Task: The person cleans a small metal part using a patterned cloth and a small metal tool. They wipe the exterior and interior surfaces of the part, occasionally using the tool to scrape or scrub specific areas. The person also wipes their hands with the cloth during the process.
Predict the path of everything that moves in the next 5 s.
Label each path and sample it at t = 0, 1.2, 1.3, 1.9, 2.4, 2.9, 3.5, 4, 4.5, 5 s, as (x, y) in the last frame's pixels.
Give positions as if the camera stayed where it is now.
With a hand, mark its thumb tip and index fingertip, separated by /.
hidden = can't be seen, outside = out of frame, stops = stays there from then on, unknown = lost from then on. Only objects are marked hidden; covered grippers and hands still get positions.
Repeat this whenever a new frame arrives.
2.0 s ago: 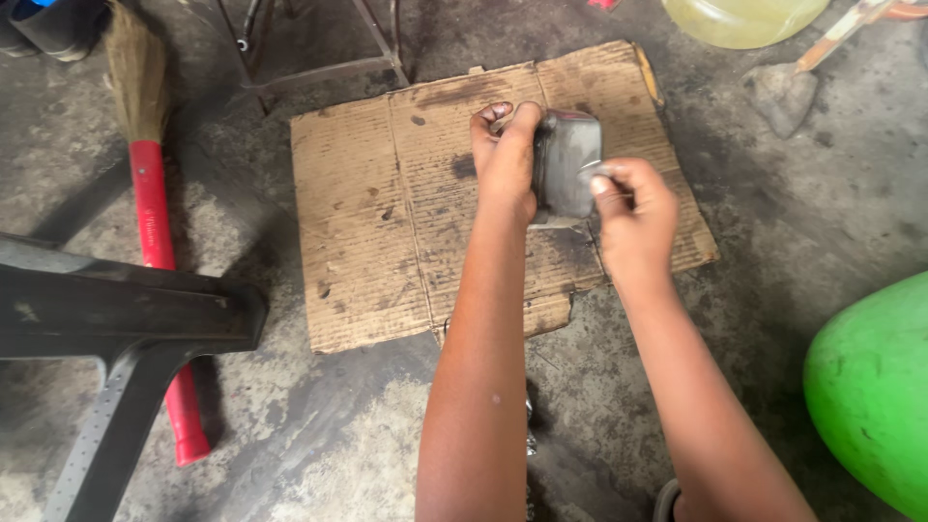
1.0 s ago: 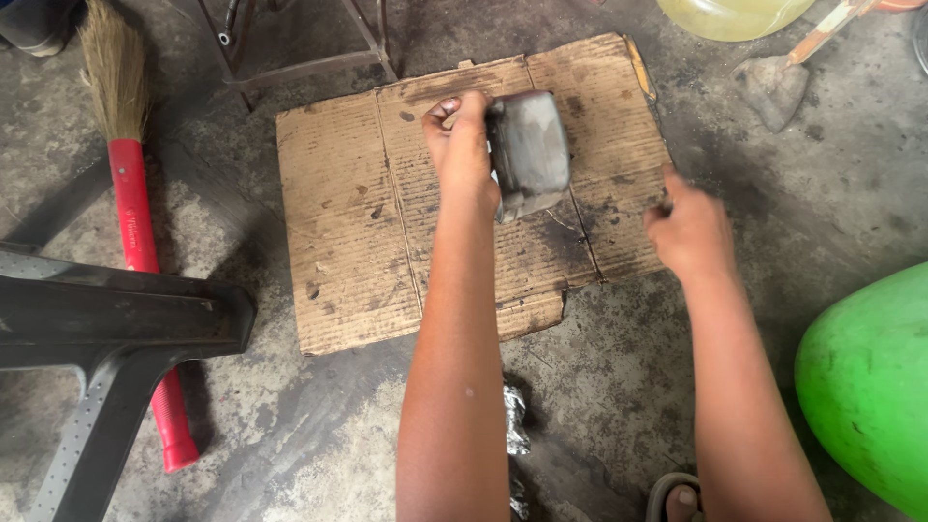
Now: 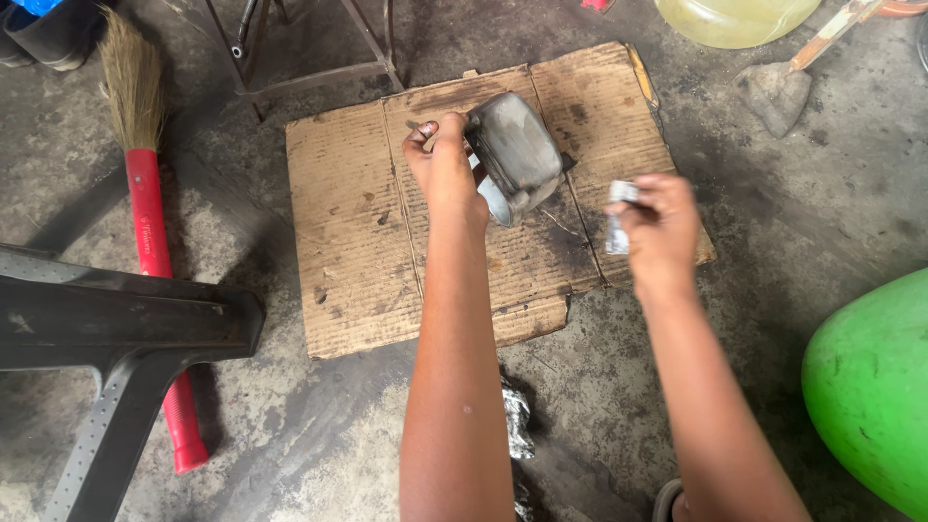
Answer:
grey metal engine cover: (513, 154) (507, 151) (506, 151) (532, 157) (434, 196) (457, 218) (460, 239) (443, 290) (441, 254) (466, 182)
small flat grey scraper: (621, 216) (527, 202) (531, 201) (567, 164) (635, 139) (629, 159) (654, 158) (624, 164) (620, 163) (552, 195)
left hand: (460, 117)/(434, 124) (445, 127)/(427, 137) (447, 123)/(427, 133) (492, 129)/(461, 129) (344, 219)/(365, 217) (382, 246)/(366, 225) (386, 251)/(367, 223) (360, 266)/(353, 251) (354, 246)/(343, 237) (424, 166)/(370, 183)
right hand: (621, 210)/(635, 182) (541, 203)/(545, 200) (542, 206)/(546, 199) (571, 169)/(574, 163) (634, 147)/(640, 144) (632, 165)/(638, 162) (657, 163)/(661, 159) (628, 175)/(632, 166) (627, 175)/(629, 170) (559, 202)/(560, 195)

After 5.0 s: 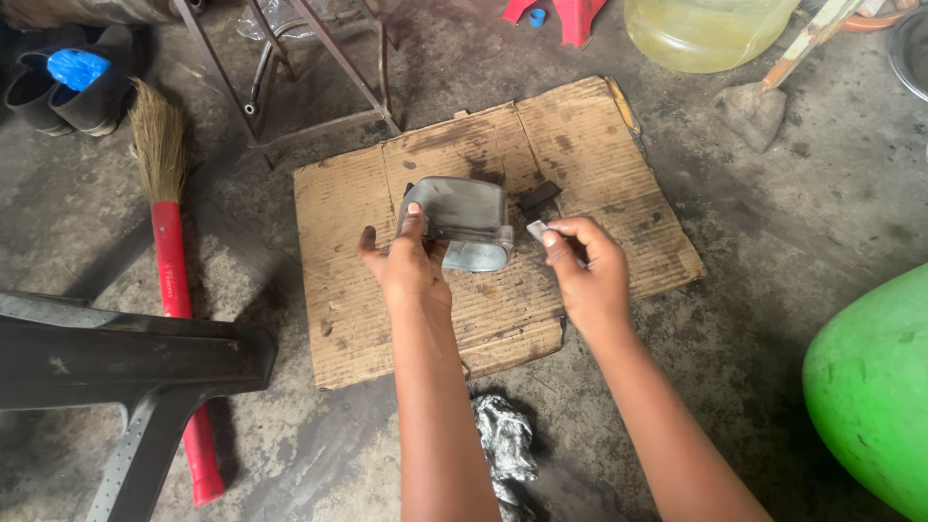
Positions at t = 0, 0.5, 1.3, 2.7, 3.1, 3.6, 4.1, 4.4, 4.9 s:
grey metal engine cover: (458, 222) (444, 221) (454, 232) (489, 215) (478, 221) (480, 216) (457, 215) (429, 229) (406, 255)
small flat grey scraper: (538, 231) (518, 223) (512, 228) (513, 226) (547, 242) (573, 234) (542, 248) (555, 300) (563, 303)
left hand: (416, 210)/(369, 227) (432, 224)/(379, 257) (453, 233)/(397, 259) (496, 222)/(414, 238) (485, 224)/(404, 234) (532, 208)/(432, 214) (450, 210)/(380, 238) (381, 217)/(346, 261) (373, 222)/(340, 269)
right hand: (545, 237)/(546, 230) (533, 230)/(531, 218) (518, 239)/(515, 223) (527, 234)/(535, 237) (546, 245)/(554, 256) (571, 234)/(575, 243) (549, 261)/(551, 255) (542, 312)/(542, 286) (488, 432)/(470, 422)

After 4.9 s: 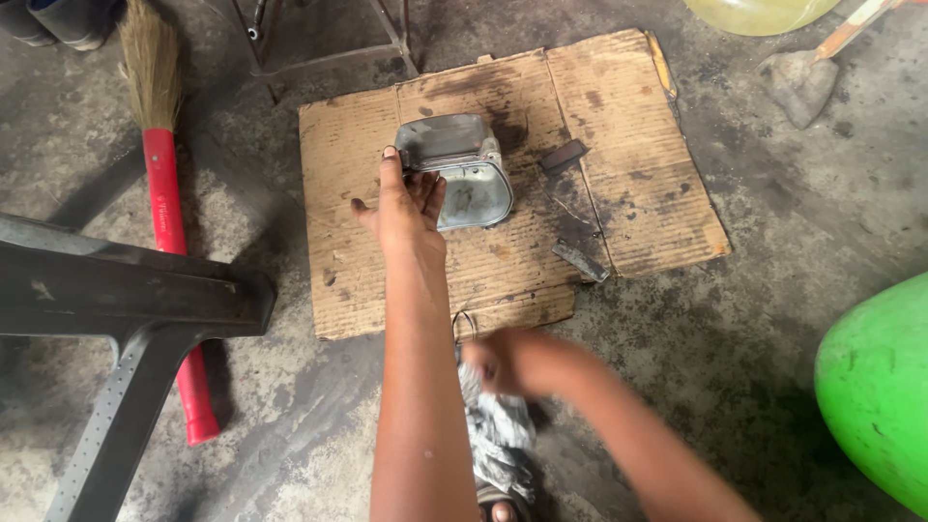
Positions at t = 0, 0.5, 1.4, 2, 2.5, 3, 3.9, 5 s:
grey metal engine cover: (454, 171) (454, 171) (409, 188) stops
black and white patterned cloth: (497, 428) (493, 409) (582, 266) (522, 239) (525, 241) (486, 205) (543, 160) (548, 190)
left hand: (392, 159)/(351, 209) (391, 145)/(362, 196) (335, 175)/(285, 184) (468, 193)/(493, 137) (511, 180)/(550, 211) (444, 184)/(461, 151) (485, 188)/(562, 168) (486, 210)/(580, 175)
right hand: (495, 383)/(477, 372) (470, 434)/(461, 410) (635, 200)/(625, 181) (547, 214)/(539, 176) (647, 153)/(580, 183) (559, 244)/(532, 258) (540, 187)/(547, 189) (574, 147)/(562, 170)

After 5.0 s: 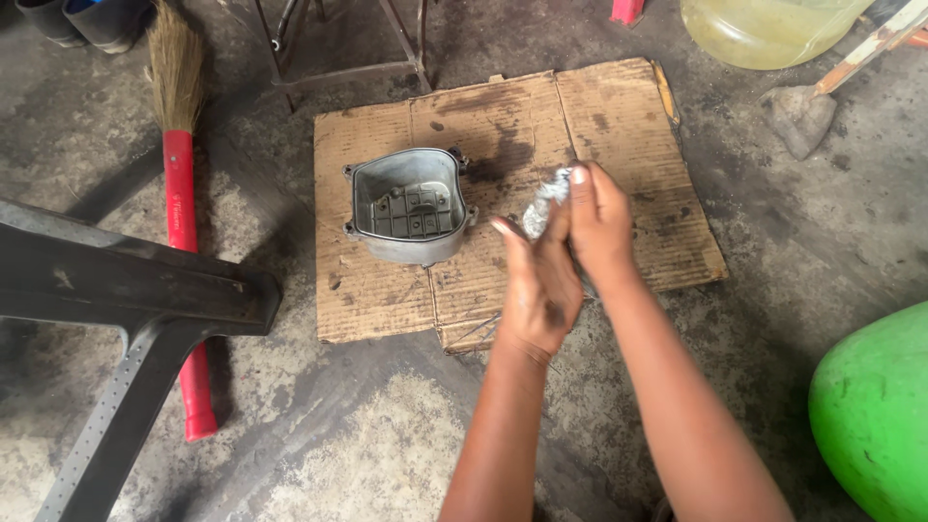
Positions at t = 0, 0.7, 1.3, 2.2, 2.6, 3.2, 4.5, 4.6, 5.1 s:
black and white patterned cloth: (548, 206) (589, 244) (585, 231) (564, 219) (581, 218) (517, 229) (517, 262) (558, 262) (594, 234)
left hand: (487, 222)/(579, 192) (495, 206)/(557, 165) (640, 253)/(577, 190) (571, 239)/(569, 197) (476, 231)/(528, 197) (473, 219)/(477, 192) (407, 214)/(489, 166) (405, 216)/(503, 175) (429, 213)/(509, 172)
right hand: (574, 166)/(562, 187) (612, 224)/(593, 178) (576, 189)/(575, 203) (567, 166)/(574, 192) (633, 165)/(577, 176) (526, 222)/(521, 202) (539, 280)/(528, 260) (582, 241)/(566, 240) (611, 204)/(581, 186)

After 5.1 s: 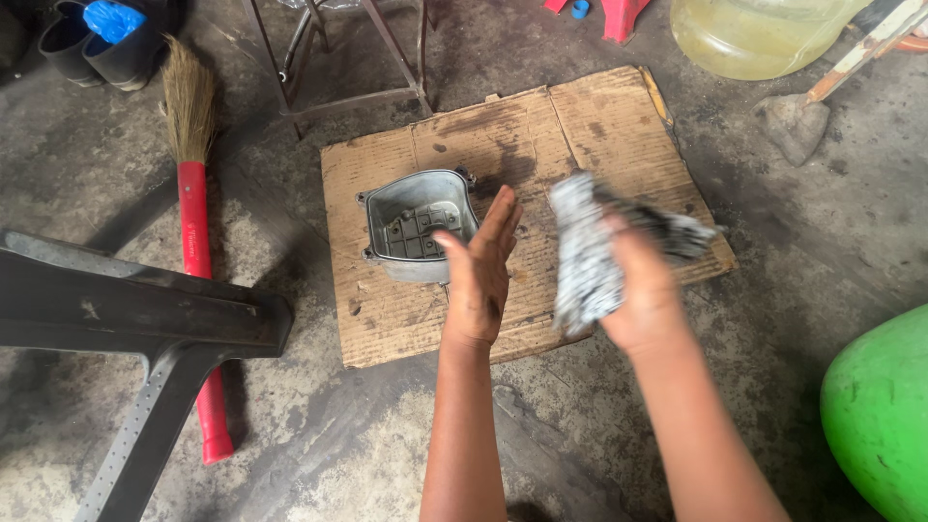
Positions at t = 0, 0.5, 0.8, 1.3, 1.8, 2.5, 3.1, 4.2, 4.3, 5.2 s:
black and white patterned cloth: (594, 249) (523, 288) (528, 289) (537, 258) (535, 283) (604, 266) (506, 324) (574, 261) (559, 285) (505, 271)
left hand: (433, 235)/(510, 191) (519, 250)/(488, 194) (502, 247)/(510, 230) (509, 228)/(522, 259) (536, 258)/(535, 285) (366, 233)/(475, 156) (395, 225)/(444, 162) (368, 207)/(446, 124) (362, 209)/(439, 124) (368, 222)/(382, 145)
right hand: (610, 220)/(581, 202) (541, 249)/(519, 248) (550, 234)/(522, 231) (601, 211)/(569, 210) (565, 238)/(551, 251) (619, 261)/(607, 227) (506, 285)/(498, 266) (589, 201)/(580, 218) (564, 220)/(555, 221) (492, 281)/(491, 257)

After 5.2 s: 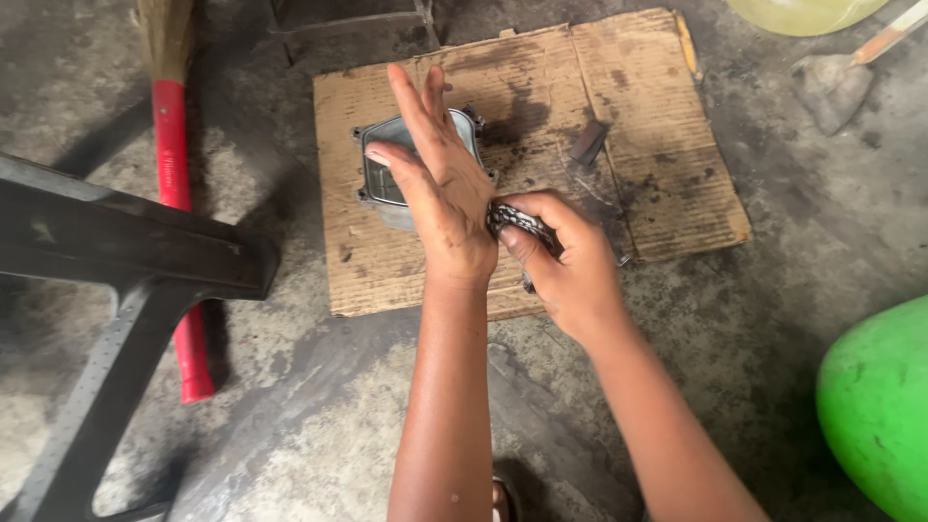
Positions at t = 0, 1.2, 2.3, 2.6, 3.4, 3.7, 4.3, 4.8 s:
black and white patterned cloth: (519, 226) (583, 246) (562, 227) (555, 244) (550, 171) (512, 214) (531, 219) (629, 196)
left hand: (375, 157)/(393, 73) (416, 154)/(443, 58) (548, 118)/(444, 43) (499, 88)/(395, 59) (499, 166)/(555, 82) (503, 198)/(470, 83) (538, 153)/(437, 65) (343, 177)/(446, 98)
right hand: (505, 236)/(505, 210) (578, 209)/(579, 192) (556, 205)/(552, 199) (543, 221)/(545, 210) (568, 174)/(566, 134) (529, 216)/(504, 178) (556, 235)/(536, 222) (658, 150)/(653, 123)

